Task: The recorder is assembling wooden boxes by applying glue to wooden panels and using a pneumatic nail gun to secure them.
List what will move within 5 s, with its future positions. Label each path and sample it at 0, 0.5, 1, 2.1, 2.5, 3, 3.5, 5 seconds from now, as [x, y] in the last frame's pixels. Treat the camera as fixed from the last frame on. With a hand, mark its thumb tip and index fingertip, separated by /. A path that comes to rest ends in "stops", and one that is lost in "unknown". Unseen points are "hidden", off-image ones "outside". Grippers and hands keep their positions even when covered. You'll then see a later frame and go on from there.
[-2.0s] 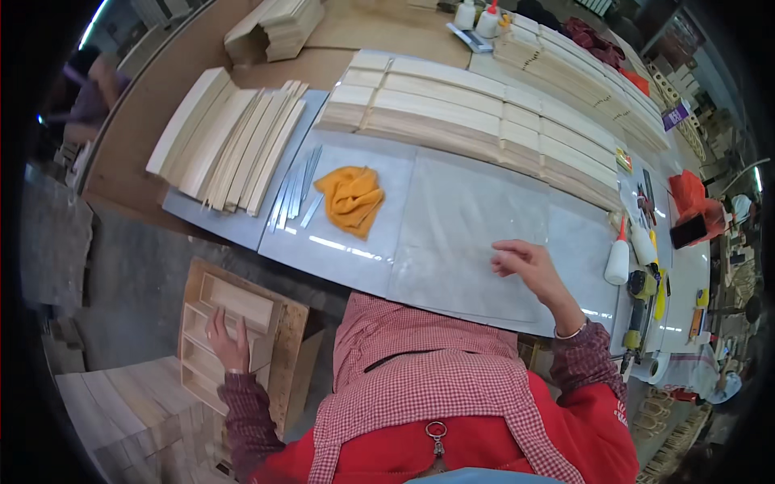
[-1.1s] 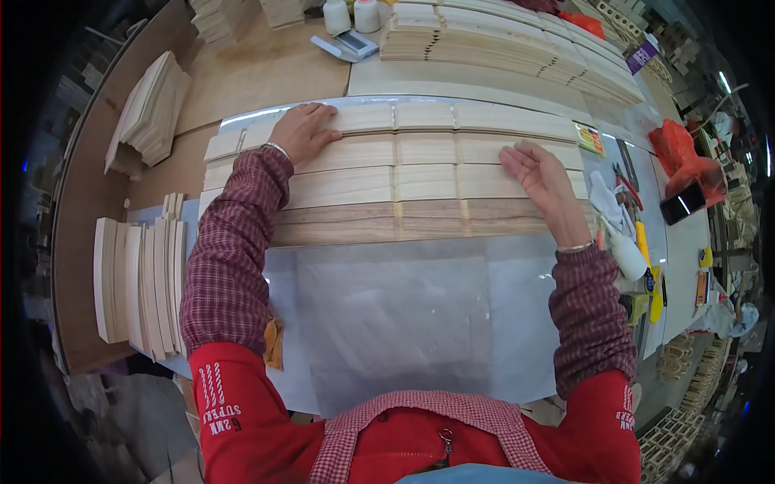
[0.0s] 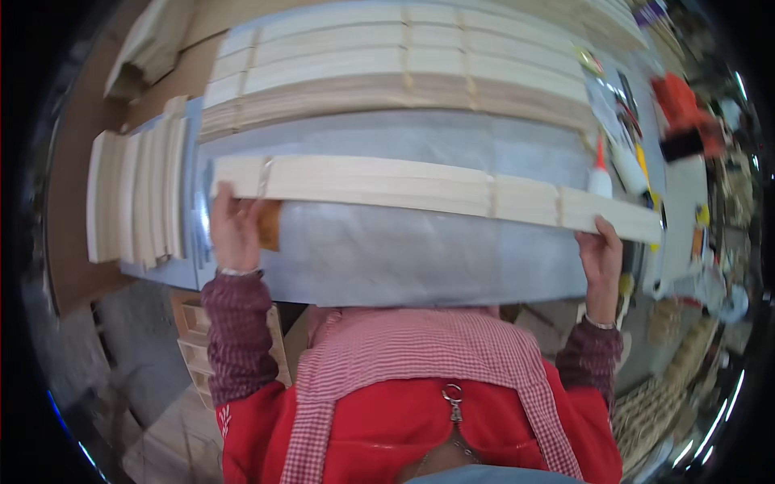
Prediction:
grooved wooden strip that folds into a box frame: [430, 188] [457, 252] [458, 257] [373, 238] [384, 225] [391, 234] [395, 228] [396, 229]
left hand: [224, 184]/[235, 175] [232, 244]/[236, 233] [229, 250]/[232, 241] [316, 257]/[294, 213] [327, 264]/[307, 211] [338, 266]/[323, 209] [343, 266]/[324, 209] [326, 230]/[322, 238]
right hand: [599, 221]/[593, 209] [573, 240]/[568, 231] [568, 241]/[569, 226] [446, 255]/[430, 203] [450, 258]/[441, 202] [453, 261]/[431, 215] [448, 258]/[425, 214] [452, 251]/[429, 208]

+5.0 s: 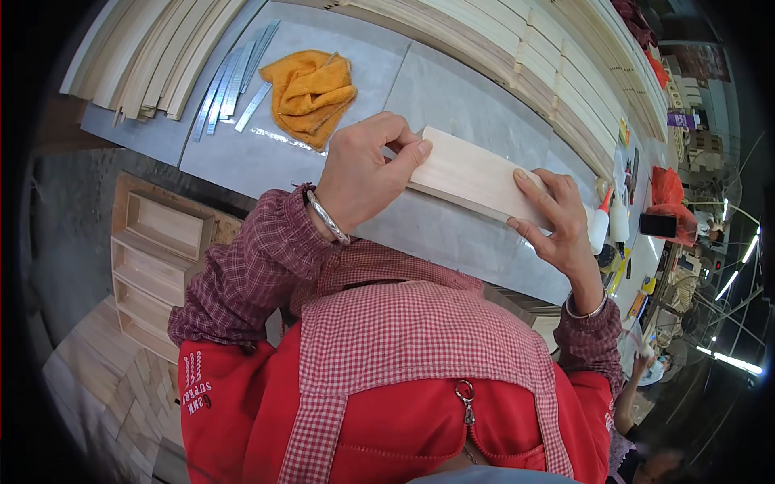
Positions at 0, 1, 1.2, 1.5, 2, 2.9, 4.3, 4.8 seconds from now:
grooved wooden strip that folds into a box frame: [482, 179] [495, 186] [493, 185] [502, 191] [496, 185] [454, 177] [443, 149] [502, 191]
yellow pneumatic nail gun: [608, 263] [608, 263] [606, 267] [611, 268] [638, 236] [525, 130] [503, 203] [654, 262]
left hand: [420, 147]/[407, 154] [391, 135]/[385, 143] [389, 137]/[382, 144] [404, 144]/[396, 149] [417, 145]/[409, 153] [421, 148]/[412, 157] [423, 147]/[410, 157] [406, 143]/[398, 148]
right hand: [512, 221]/[517, 175] [586, 303]/[602, 299] [580, 297]/[599, 291] [592, 278]/[602, 269] [611, 291]/[616, 278] [542, 239]/[536, 208] [525, 306]/[523, 261] [621, 286]/[624, 281]

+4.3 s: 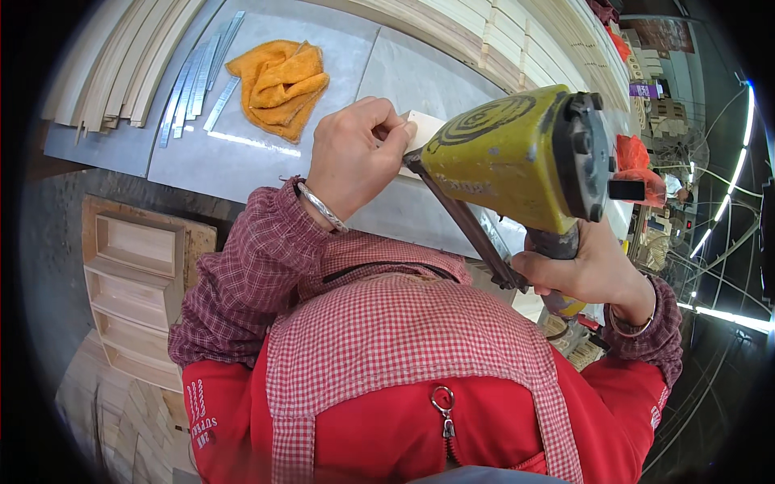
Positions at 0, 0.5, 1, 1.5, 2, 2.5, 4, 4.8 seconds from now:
grooved wooden strip that folds into a box frame: [424, 131] [482, 168] [455, 162] [444, 154] [500, 166] [582, 162] [482, 161] [426, 169]
yellow pneumatic nail gun: [521, 175] [624, 222] [569, 232] [575, 235] stops
left hand: [404, 131]/[392, 142] [386, 128]/[378, 133] [360, 118]/[354, 120] [354, 115]/[346, 111] [472, 172]/[508, 135] [556, 199]/[618, 150] [389, 183]/[413, 131] [370, 193]/[380, 123]
right hand: [524, 274]/[515, 232] [602, 249]/[604, 244] [559, 251]/[571, 250] [516, 219]/[513, 213] [509, 200]/[509, 192] [571, 195]/[583, 167] [488, 215]/[516, 125] [413, 202]/[416, 136]

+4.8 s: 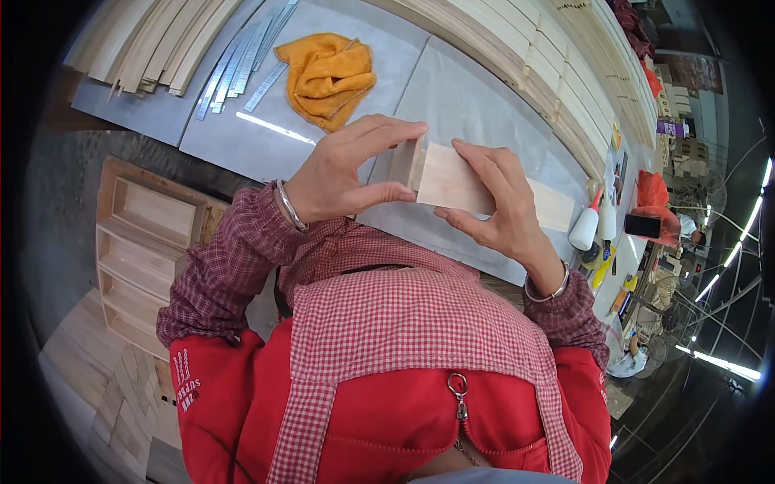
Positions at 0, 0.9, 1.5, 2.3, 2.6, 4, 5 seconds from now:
left hand: [403, 197]/[423, 131] [418, 205]/[436, 135] [424, 206]/[441, 141] [425, 195]/[431, 150] [423, 171]/[426, 157] [419, 206]/[440, 139] [422, 171]/[418, 162]

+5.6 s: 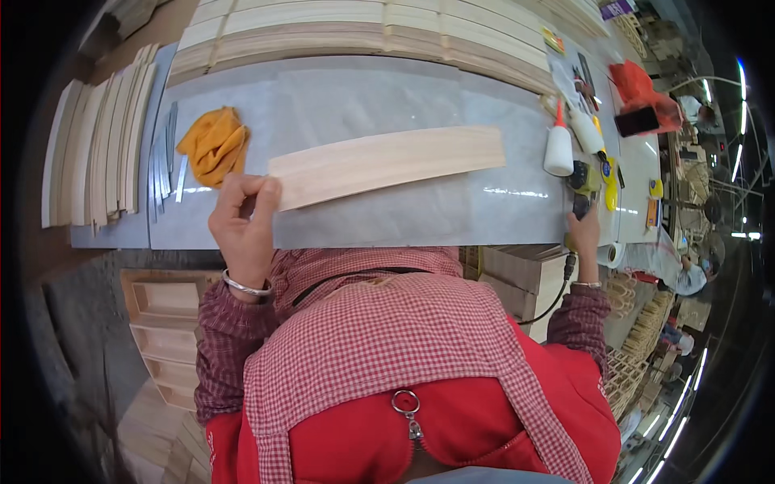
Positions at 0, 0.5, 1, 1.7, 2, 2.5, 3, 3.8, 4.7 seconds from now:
grooved wooden strip that folds into a box frame: [385, 162] [377, 160] [329, 175] [324, 182] [323, 175] [321, 164] [352, 161] [389, 160] [365, 141]
yellow pneumatic nail gun: [582, 189] [611, 194] [428, 126] [395, 121] [427, 147] [424, 179] [404, 180] [612, 199] [590, 173]
left hand: [278, 185]/[275, 190] [291, 181]/[286, 188] [296, 179]/[290, 192] stops
right hand: [576, 219]/[594, 206] [602, 214]/[601, 217] [429, 207]/[431, 185] [393, 213]/[388, 177] [429, 246]/[424, 195] [427, 283]/[417, 241] [421, 280]/[392, 235] [603, 214]/[608, 213] [570, 181]/[582, 172]

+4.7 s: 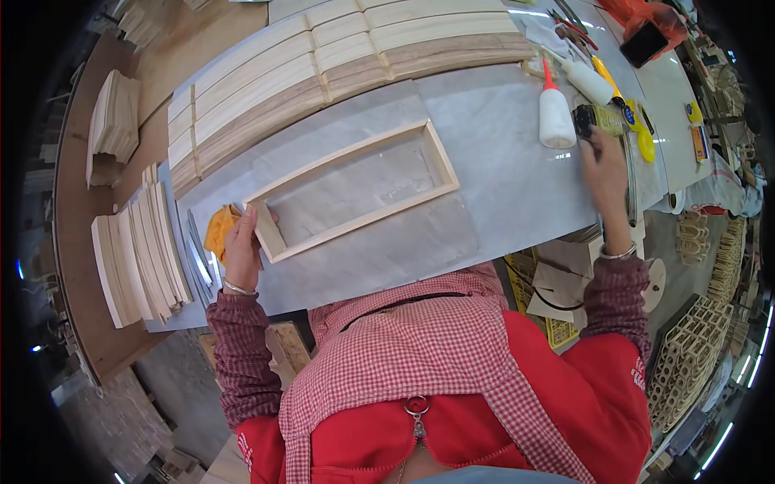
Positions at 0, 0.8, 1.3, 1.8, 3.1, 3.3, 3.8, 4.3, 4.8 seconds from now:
grooved wooden strip that folds into a box frame: [351, 190] [319, 199] [331, 204] [342, 203] [366, 219] [366, 219] [365, 217] [361, 209] [361, 209]
yellow pneumatic nail gun: [602, 128] [603, 146] stops
white glue bottle with red nozzle: [555, 116] [555, 116] [555, 116] [555, 116] [555, 116] [555, 116] [555, 116] [555, 105] [577, 106]
left hand: [247, 208]/[264, 210] [234, 246]/[235, 230] [229, 237]/[231, 221] [256, 210]/[252, 203] [278, 242]/[260, 218] [276, 241]/[259, 217] [277, 240]/[257, 215] [261, 245]/[250, 223] [272, 272]/[266, 254]
right hand: [582, 147]/[593, 130] [431, 225]/[418, 190] [444, 234]/[439, 195] [439, 194]/[437, 161] [447, 162]/[438, 142] [448, 162]/[438, 143] [448, 163]/[440, 145] [550, 120]/[573, 108] [595, 118]/[605, 94]

